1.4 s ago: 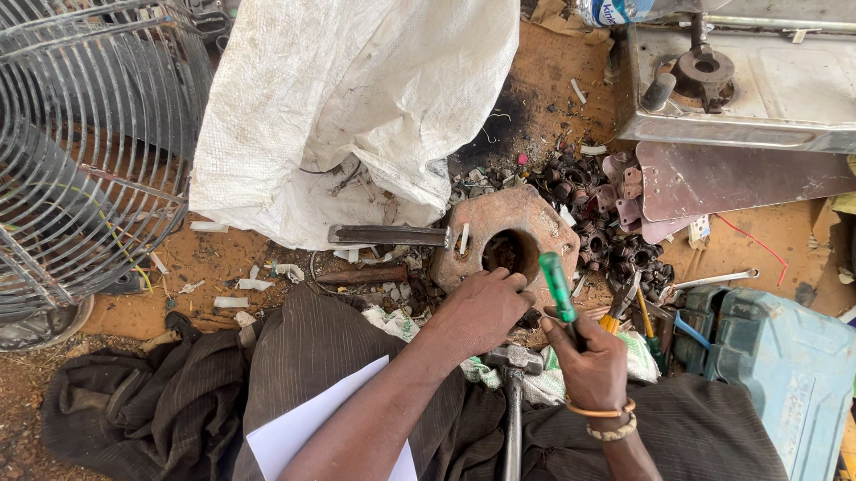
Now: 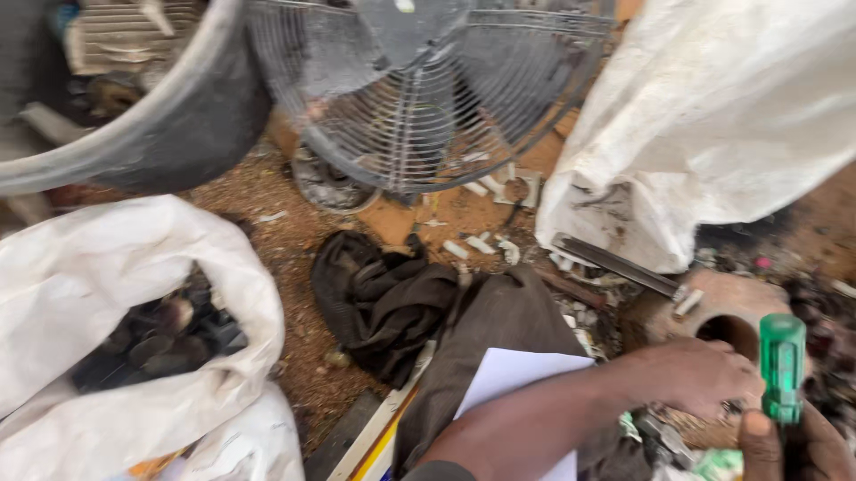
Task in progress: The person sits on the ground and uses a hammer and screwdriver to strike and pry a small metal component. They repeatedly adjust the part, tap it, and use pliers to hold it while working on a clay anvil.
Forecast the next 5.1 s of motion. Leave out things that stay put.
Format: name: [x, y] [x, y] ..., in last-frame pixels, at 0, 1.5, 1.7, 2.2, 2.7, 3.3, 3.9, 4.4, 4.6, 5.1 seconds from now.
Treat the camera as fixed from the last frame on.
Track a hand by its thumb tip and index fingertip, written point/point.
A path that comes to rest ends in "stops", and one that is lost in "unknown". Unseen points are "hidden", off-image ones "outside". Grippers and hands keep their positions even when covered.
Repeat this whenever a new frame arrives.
green-handled screwdriver: [782, 377] outside stops
steel hammer: hidden [747, 469] outside outside [752, 475] outside stops
small metal component: hidden [735, 399] [742, 401] [738, 403] [738, 404] [821, 474] [798, 412] [759, 404] [786, 402] [812, 457]
left hand: [729, 428]/[734, 396] [720, 425]/[769, 359] [728, 426]/[784, 360] [721, 424]/[743, 380] [718, 421]/[738, 383] outside/[840, 475] [809, 453]/[816, 405] [775, 451]/[816, 380] [799, 448]/[848, 392] [820, 475]/[835, 450]
right hand: [749, 403]/[768, 393] outside outside outside outside outside outside [642, 465]/[676, 402] outside/[727, 476] outside

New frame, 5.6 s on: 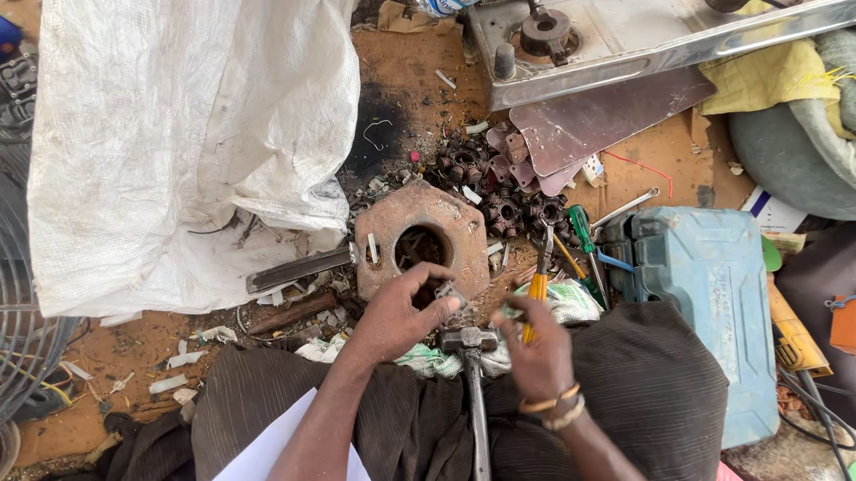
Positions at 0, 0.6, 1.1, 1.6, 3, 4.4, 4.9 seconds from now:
yellow-handled pliers: [538, 285] [529, 328] [478, 358] [479, 357] [501, 349] [530, 324] [507, 334]
small metal component: [449, 295] [405, 256] [405, 269] [407, 269] [414, 282] [427, 300] [430, 284]
left hand: [458, 304]/[452, 283] [413, 257]/[422, 241] [419, 274]/[432, 260] [421, 275]/[432, 259] [426, 297]/[428, 256] [444, 318]/[449, 281] [448, 310]/[443, 262]
right hand: [494, 309]/[503, 294] [511, 349]/[499, 305] [473, 385]/[453, 363] [470, 383]/[448, 361] [482, 378]/[493, 340] [510, 353]/[525, 321] [487, 354]/[499, 324]

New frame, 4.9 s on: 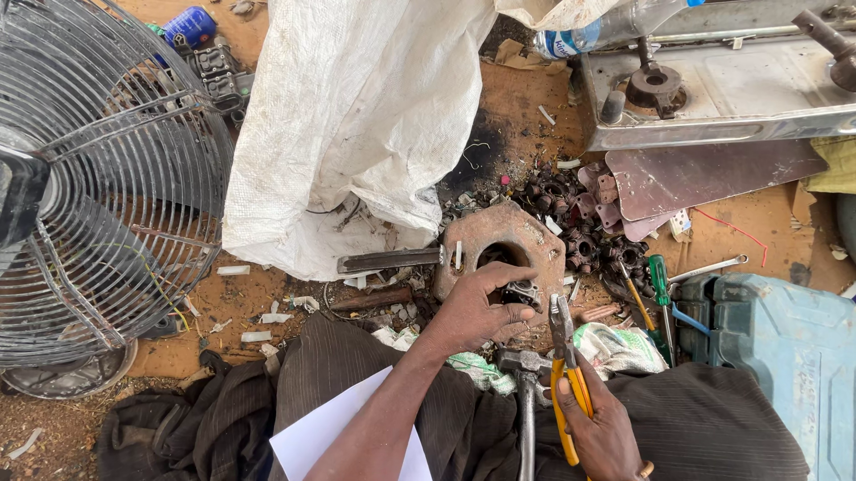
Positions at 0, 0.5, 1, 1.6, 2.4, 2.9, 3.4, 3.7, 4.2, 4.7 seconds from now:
small metal component: [522, 294] [519, 289] [520, 288] [534, 295] [537, 298] [529, 311] [526, 288] [519, 290] [538, 319] [538, 320]
left hand: [539, 320]/[536, 277] [545, 315]/[522, 279] [545, 304]/[519, 273] [539, 292]/[531, 279] [549, 315]/[543, 272] [531, 287]/[534, 263] [536, 286]/[536, 279] [514, 274]/[512, 295] [539, 295]/[515, 316] [539, 298]/[515, 322]
right hand: [557, 375]/[569, 351] [552, 377]/[567, 353] [541, 370]/[556, 344] [557, 375]/[572, 348] [554, 372]/[566, 343] [553, 368]/[573, 341] [550, 369]/[568, 349] [569, 358]/[560, 354] [557, 331]/[543, 333] [565, 332]/[550, 334]

